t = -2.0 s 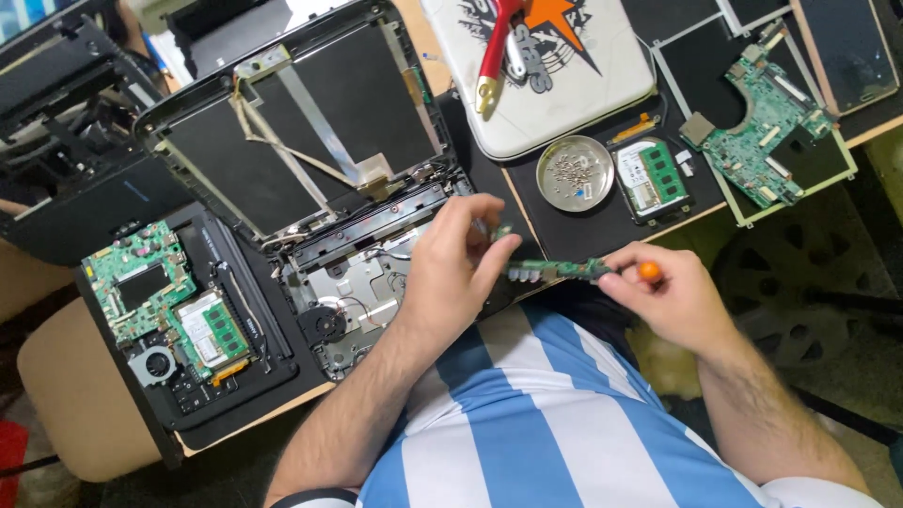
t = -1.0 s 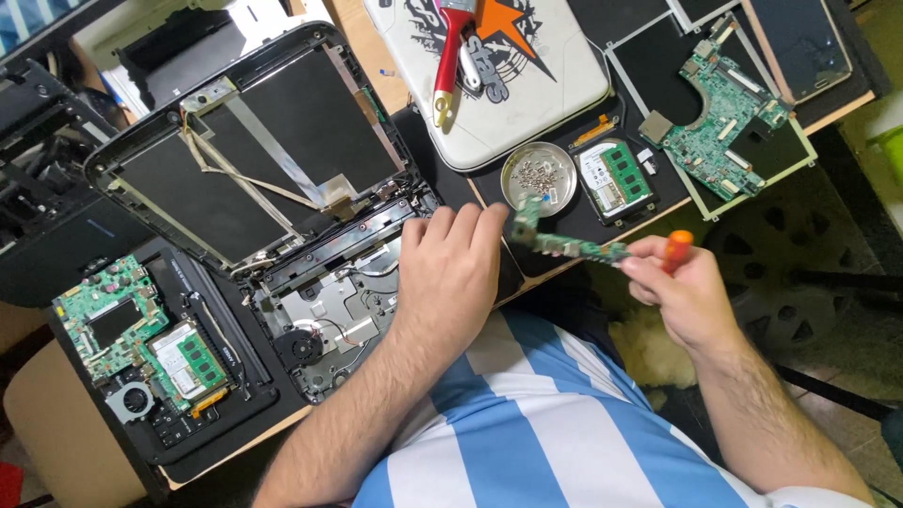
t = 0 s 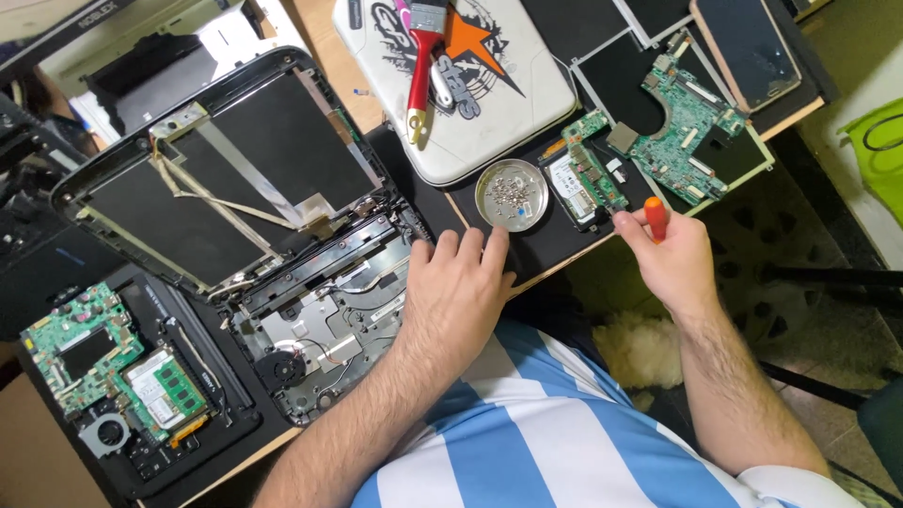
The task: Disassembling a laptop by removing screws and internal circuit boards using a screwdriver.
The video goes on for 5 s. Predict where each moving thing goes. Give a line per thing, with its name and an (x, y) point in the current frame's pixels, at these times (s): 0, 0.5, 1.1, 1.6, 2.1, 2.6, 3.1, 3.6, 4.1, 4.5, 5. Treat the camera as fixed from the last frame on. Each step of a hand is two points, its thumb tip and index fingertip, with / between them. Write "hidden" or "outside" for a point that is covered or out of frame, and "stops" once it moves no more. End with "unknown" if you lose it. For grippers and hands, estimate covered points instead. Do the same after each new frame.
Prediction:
orange-handled screwdriver: (656, 220) (550, 292) (374, 299) (261, 330) (246, 344) (245, 360) (200, 395) (221, 375) (206, 381) (216, 365) (207, 377)
narrow L-shaped green circuit board: (593, 165) (574, 190) stops
left hand: (508, 275)/(495, 233) (395, 382)/(393, 381) (272, 396)/(264, 402) (273, 403)/(269, 417) (282, 403)/(272, 388) (279, 393)/(278, 389) (288, 378)/(281, 386) (298, 378)/(293, 369) stops
right hand: (620, 216)/(622, 231) (516, 289)/(532, 308) (351, 321)/(351, 308) (282, 343)/(223, 325) (254, 351)/(208, 341) (253, 365)/(218, 366) (196, 409)/(171, 420) (216, 412)/(203, 379) (196, 400)/(191, 386) (208, 401)/(202, 366) (198, 398)/(193, 377)

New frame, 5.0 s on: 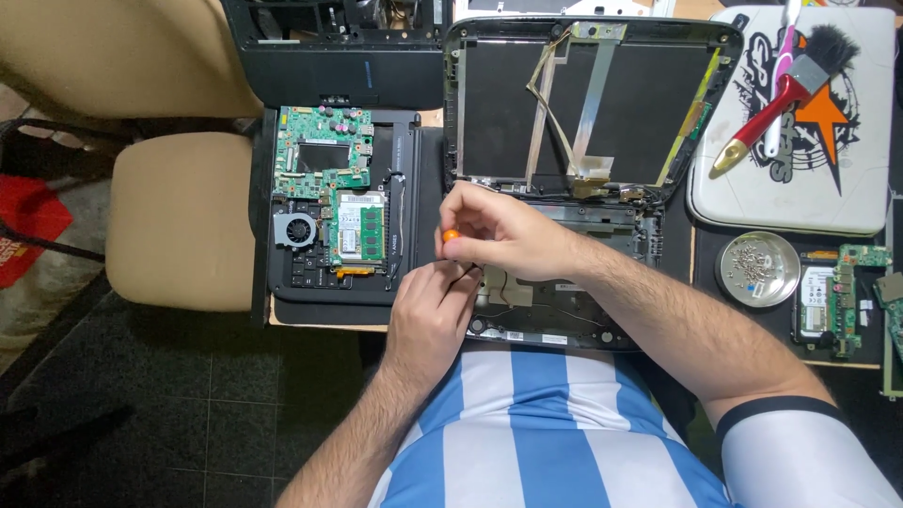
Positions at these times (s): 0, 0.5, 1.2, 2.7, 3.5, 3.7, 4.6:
orange-handled screwdriver: (451, 238) (446, 239) (454, 225) (444, 228) (448, 230) (449, 235) (548, 250)
left hand: (472, 287)/(477, 276) (488, 306)/(479, 283) (492, 309)/(476, 287) (487, 300)/(474, 289) (487, 299)/(473, 290) (486, 299)/(474, 291) (509, 284)/(508, 264)
right hand: (439, 249)/(436, 230) (444, 237)/(431, 244) (445, 229)/(435, 229) (449, 224)/(424, 232) (447, 222)/(420, 230) (440, 244)/(430, 235) (528, 261)/(519, 240)

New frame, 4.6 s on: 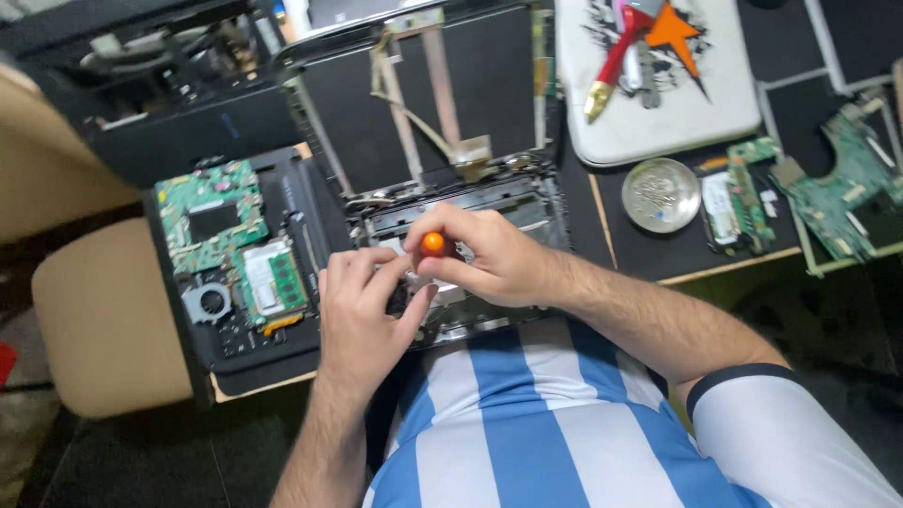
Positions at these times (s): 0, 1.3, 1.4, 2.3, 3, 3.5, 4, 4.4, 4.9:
orange-handled screwdriver: (433, 246) (672, 222) (705, 213) (395, 297) (390, 304) (372, 310) (352, 317) (345, 320) (355, 316)
left hand: (426, 285)/(415, 267) (488, 294)/(500, 292) (455, 302)/(464, 311) (395, 344)/(378, 317) (403, 346)/(375, 317) (404, 342)/(376, 317) (395, 348)/(374, 320) stops
right hand: (416, 263)/(403, 245) (644, 215)/(646, 213) (671, 209)/(681, 199) (380, 319)/(367, 298) (385, 315)/(369, 300) (340, 344)/(345, 327) (347, 330)/(333, 310) (340, 329)/(327, 316) (344, 340)/(339, 312)

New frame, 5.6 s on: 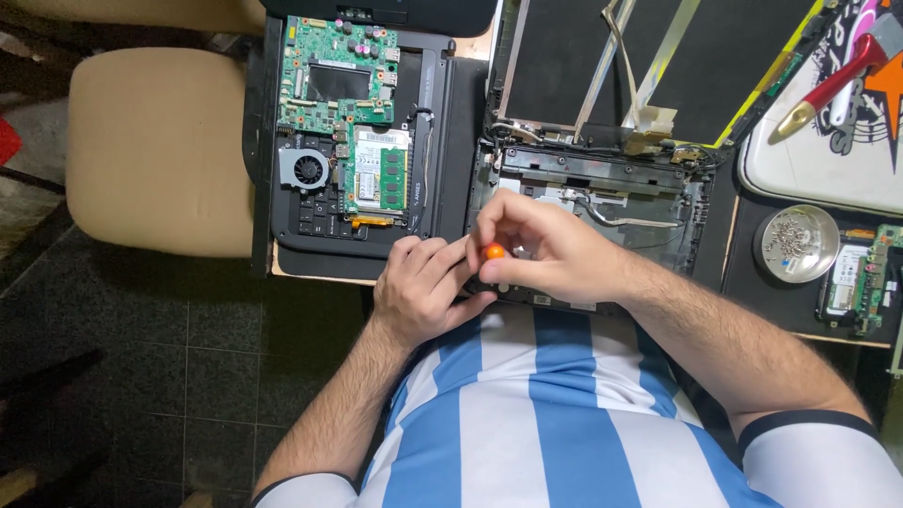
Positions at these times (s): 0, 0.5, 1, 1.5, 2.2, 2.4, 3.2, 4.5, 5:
orange-handled screwdriver: (494, 254) (483, 248) (484, 247) (486, 245) (493, 230) (508, 224) (517, 224) (605, 308) (850, 266)
left hand: (499, 293)/(479, 260) (499, 291)/(478, 257) (497, 293)/(478, 257) (497, 289)/(477, 259) (486, 262)/(473, 268) (483, 259)/(476, 253) (475, 250)/(468, 247) (550, 271)/(546, 289) (538, 262)/(537, 270)
right hand: (474, 272)/(471, 245) (482, 246)/(464, 261) (479, 253)/(459, 233) (477, 255)/(464, 247) (487, 241)/(466, 225) (499, 233)/(476, 220) (511, 231)/(489, 219) (572, 291)/(564, 278) (813, 241)/(828, 240)

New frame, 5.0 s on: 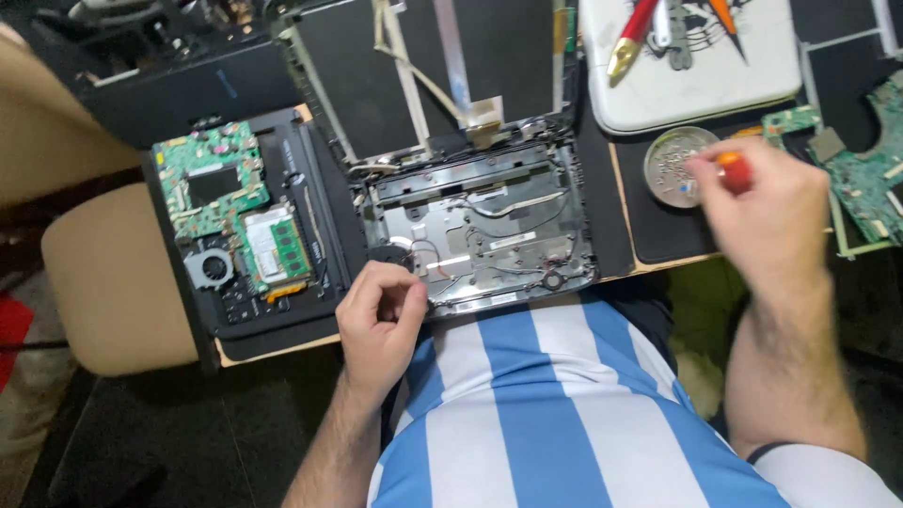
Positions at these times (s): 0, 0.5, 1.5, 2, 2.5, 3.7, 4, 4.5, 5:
orange-handled screwdriver: (734, 172) (585, 184) (462, 209) (439, 217) (432, 212) (433, 212) (430, 209) (432, 214) (468, 188)
left hand: (418, 281)/(420, 289) (473, 279)/(446, 237) (472, 281)/(445, 237) (472, 282)/(443, 238) (472, 280)/(445, 236) stops
right hand: (692, 160)/(704, 154) (566, 194)/(565, 189) (445, 222)/(443, 205) (440, 225)/(413, 207) (434, 202)/(408, 213) (428, 212)/(411, 200) (430, 194)/(408, 206) (420, 231)/(410, 209) (475, 172)/(444, 172)

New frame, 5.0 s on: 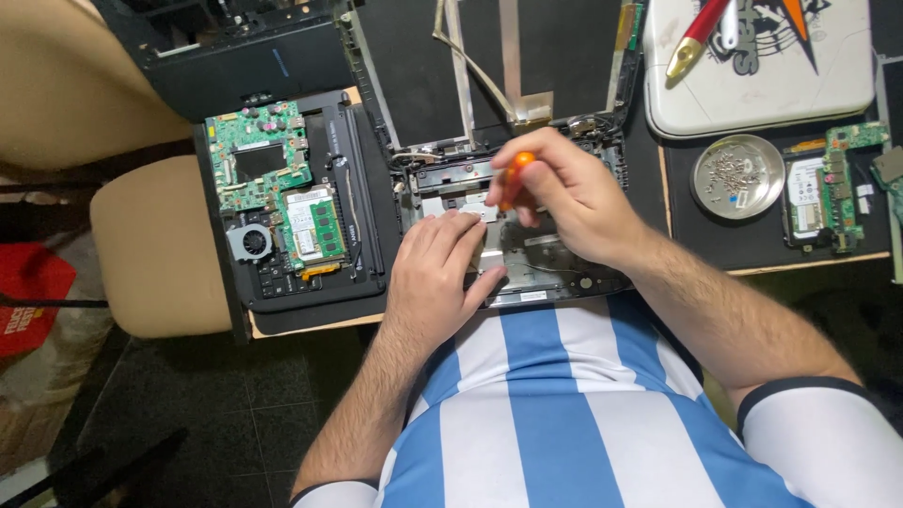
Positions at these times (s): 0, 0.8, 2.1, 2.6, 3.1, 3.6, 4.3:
orange-handled screwdriver: (515, 178) (856, 150) (496, 257) (493, 249) (517, 218) (525, 205) (573, 195)
black cooling fan with metal heatsink plate: (485, 246) (485, 246) (485, 246) (451, 244) (448, 245) (432, 250) (459, 235)
left hand: (502, 267)/(483, 226) (496, 266)/(479, 219) (439, 271)/(453, 198) (437, 267)/(453, 202) (440, 278)/(453, 202) (421, 271)/(416, 242) (436, 279)/(403, 216)
right hand: (525, 161)/(491, 160) (807, 150)/(814, 152) (502, 271)/(503, 244) (500, 272)/(498, 241) (494, 275)/(502, 238) (496, 259)/(507, 232) (526, 251)/(551, 230)

